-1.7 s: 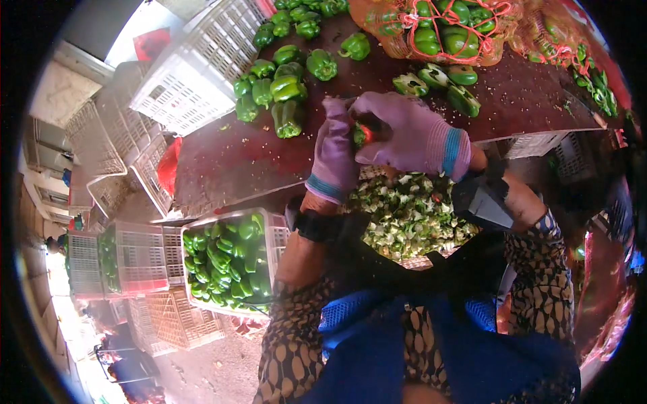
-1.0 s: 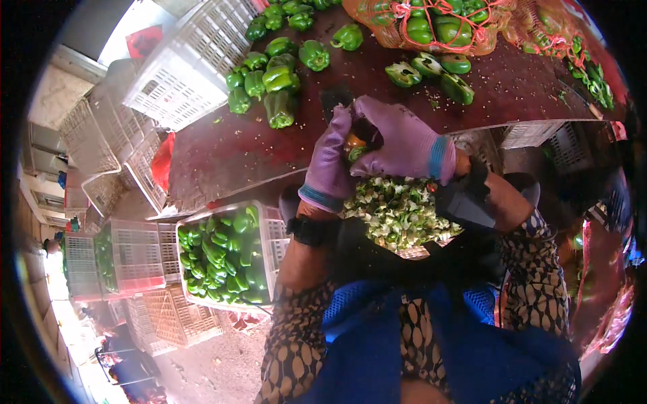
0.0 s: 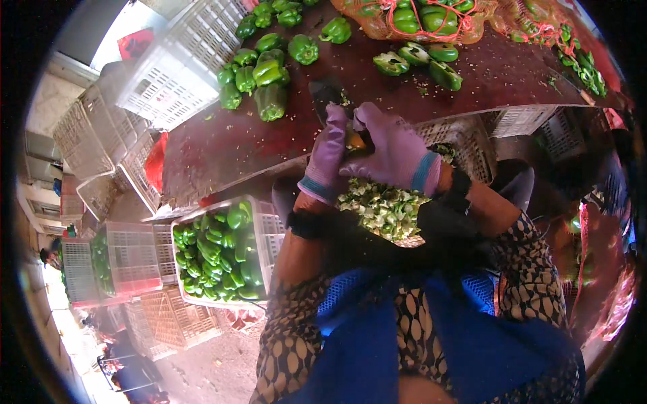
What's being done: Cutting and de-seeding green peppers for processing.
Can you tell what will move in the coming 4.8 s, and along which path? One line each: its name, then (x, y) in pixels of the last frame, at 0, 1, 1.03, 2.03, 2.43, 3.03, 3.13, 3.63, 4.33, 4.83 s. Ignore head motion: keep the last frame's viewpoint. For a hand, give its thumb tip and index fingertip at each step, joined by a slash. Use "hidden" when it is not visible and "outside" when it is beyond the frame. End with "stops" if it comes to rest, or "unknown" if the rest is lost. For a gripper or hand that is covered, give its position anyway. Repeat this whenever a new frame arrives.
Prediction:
orange-green pepper half: (355, 141) (352, 143) (352, 144) (353, 140) (366, 163) (360, 153) (359, 153) (347, 135) (331, 168) (280, 179)
left hand: (332, 106)/(363, 119) (321, 118)/(342, 126) (321, 118)/(343, 126) (318, 120)/(341, 120) (343, 123)/(371, 138) (335, 132)/(343, 134) (322, 133)/(339, 132) (311, 127)/(319, 120) (279, 154)/(306, 141) (243, 160)/(263, 157)
right hand: (348, 169)/(364, 126) (354, 174)/(356, 141) (354, 174)/(355, 143) (346, 177)/(360, 143) (361, 195)/(365, 173) (362, 182)/(372, 162) (363, 178)/(376, 160) (359, 154)/(369, 151) (393, 144)/(390, 133) (417, 188)/(420, 164)

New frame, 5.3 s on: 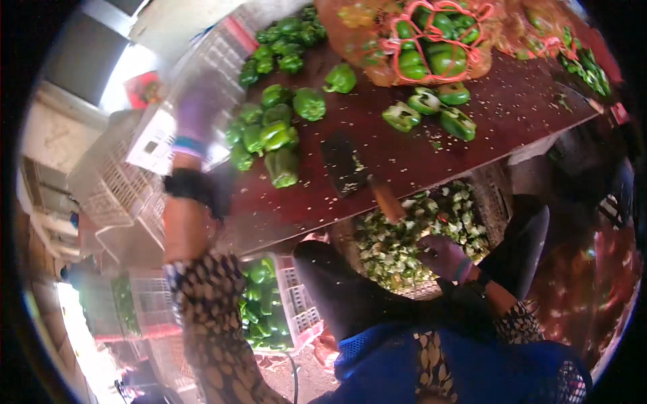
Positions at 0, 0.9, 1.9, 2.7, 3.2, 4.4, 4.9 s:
cleaver with wooden handle: (350, 171) (350, 171) (350, 171) (350, 171) (381, 151) (357, 155) (337, 148)
green pepper half: (401, 117) (415, 132) (423, 203) hidden hidden hidden hidden
long dark green pepper: (282, 167) (282, 167) (282, 167) (282, 167) (314, 172) (355, 160) (343, 158)
left hand: (226, 83)/(235, 75) (414, 145)/(411, 118) (433, 236)/(429, 182) (267, 216)/(240, 201) (304, 162)/(303, 154) (341, 162)/(333, 153) (342, 166)/(332, 153)
right hand: (419, 259)/(418, 248) (451, 215)/(451, 212) (427, 212)/(424, 208) (371, 195)/(378, 171) (404, 176)/(395, 162) (386, 180)/(384, 167) (362, 178)/(366, 171)

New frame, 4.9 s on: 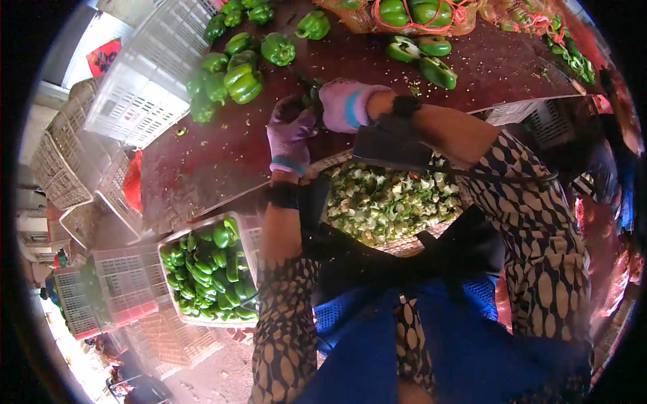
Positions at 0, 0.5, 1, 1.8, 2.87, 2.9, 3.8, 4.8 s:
cleaver with wooden handle: (308, 87) (331, 97) (336, 79) (308, 113) stops
long dark green pepper: (313, 101) (321, 113) (264, 137) (297, 159) (296, 178) (304, 176) (338, 149) hidden
green pepper half: hidden hidden (378, 61) (382, 70) (382, 70) (382, 70) (344, 132) hidden
left hand: (312, 108)/(301, 96) (319, 101)/(305, 101) (230, 138)/(256, 114) (265, 136)/(299, 126) (264, 165)/(285, 154) (265, 164)/(288, 152) (325, 113)/(340, 101) (84, 61)/(116, 46)
right hand: (335, 119)/(339, 114) (354, 122)/(353, 120) (350, 93)/(353, 95) (321, 191)/(302, 163) (387, 106)/(395, 79) (384, 100)/(390, 75) (359, 176)/(349, 146) (379, 250)/(379, 229)

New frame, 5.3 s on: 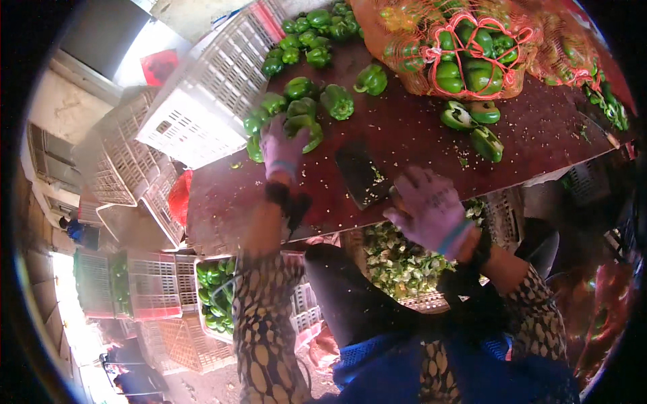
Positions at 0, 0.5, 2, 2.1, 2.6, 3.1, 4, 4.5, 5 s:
cleaver with wooden handle: (364, 178) (382, 162) (332, 164) (338, 155) (388, 150) (428, 147) (435, 158) (387, 163) (354, 146)
large bright green pepper: (304, 132) (302, 150) (337, 185) (338, 180) (353, 164) (404, 155) (488, 146) stops
round green pepper: (337, 102) (337, 102) (337, 102) (337, 102) (337, 102) (337, 102) (353, 133) (361, 167) (358, 153)
left hand: (305, 134)/(285, 119) (304, 139)/(287, 133) (321, 156)/(327, 164) (324, 152)/(331, 160) (335, 166)/(332, 165) (372, 146)/(370, 147) (346, 121)/(338, 114) (355, 160)/(345, 153) (354, 167)/(345, 155)
right hand: (394, 213)/(400, 184) (406, 193)/(396, 177) (355, 198)/(359, 182) (352, 194)/(358, 184) (347, 199)/(350, 191) (432, 171)/(430, 163) (453, 202)/(451, 187) (411, 202)/(414, 187) (364, 183)/(369, 179)

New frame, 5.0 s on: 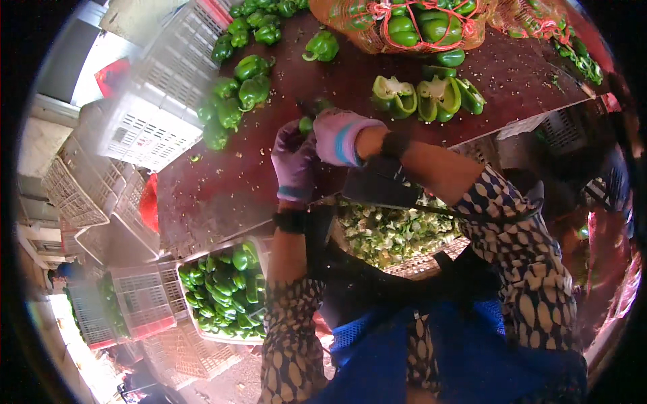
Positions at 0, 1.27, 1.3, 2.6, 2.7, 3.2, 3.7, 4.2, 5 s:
cleaver with wooden handle: (308, 112) (414, 95) (413, 96) (315, 115) (331, 108) (384, 93) (369, 110) (358, 107) (300, 123)
round green pepper: (313, 118) (392, 87) stops
green pepper with stem: (321, 45) (313, 68) (315, 73) (320, 123) (316, 131) (349, 84) (357, 81) (367, 79) (367, 79)
green bell pepper: (254, 92) (254, 92) (254, 92) (254, 92) (254, 92) (254, 92) (260, 95) (291, 119) (297, 128)
left hand: (313, 134)/(303, 124) (316, 73)/(299, 55) (317, 80)/(300, 62) (334, 139)/(305, 125) (335, 134)/(303, 122) (338, 67)/(322, 67) (269, 95)/(257, 88) (298, 132)/(274, 122) (301, 139)/(283, 133)
right hand: (324, 149)/(330, 144) (437, 132)/(436, 118) (436, 133)/(436, 120) (347, 147)/(346, 142) (361, 140)/(355, 134) (393, 135)/(390, 111) (384, 150)/(380, 123) (378, 144)/(375, 126) (332, 159)/(332, 147)

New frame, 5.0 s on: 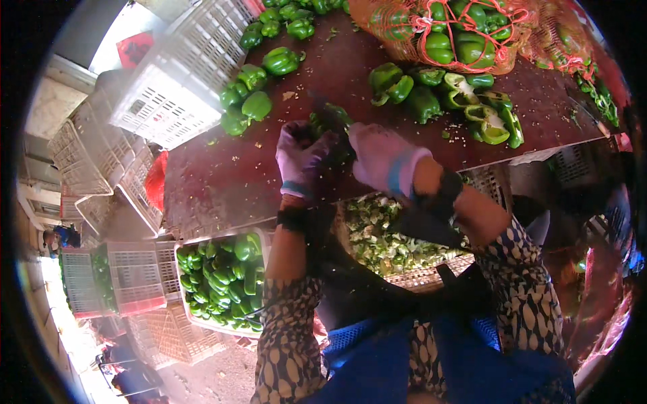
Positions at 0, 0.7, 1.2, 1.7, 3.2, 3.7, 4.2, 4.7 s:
cleaver with wooden handle: (332, 121) (413, 92) (414, 108) (342, 132) (307, 124) (321, 137) (391, 113) (395, 115)
green bell pepper: (329, 126) (365, 102) (365, 102) (365, 102) (365, 102) (365, 102) hidden hidden
green bell pepper: (257, 105) (257, 105) (260, 112) (313, 147) (314, 150) (311, 153) (345, 118) (345, 118)
small green pepper: (235, 121) (235, 121) (235, 121) (235, 121) (235, 121) (235, 121) (223, 115) (275, 133)
left hand: (328, 138)/(309, 128) (349, 85)/(328, 78) (265, 111)/(260, 100) (309, 146)/(297, 138) (302, 142)/(293, 139) (308, 137)/(301, 135) (265, 97)/(243, 88) (271, 132)/(263, 123)
right hand: (359, 162)/(360, 150) (419, 122)/(417, 117) (423, 139)/(420, 127) (378, 175)/(374, 152) (334, 155)/(336, 148) (350, 153)/(348, 145) (411, 140)/(411, 133) (403, 147)/(404, 140)

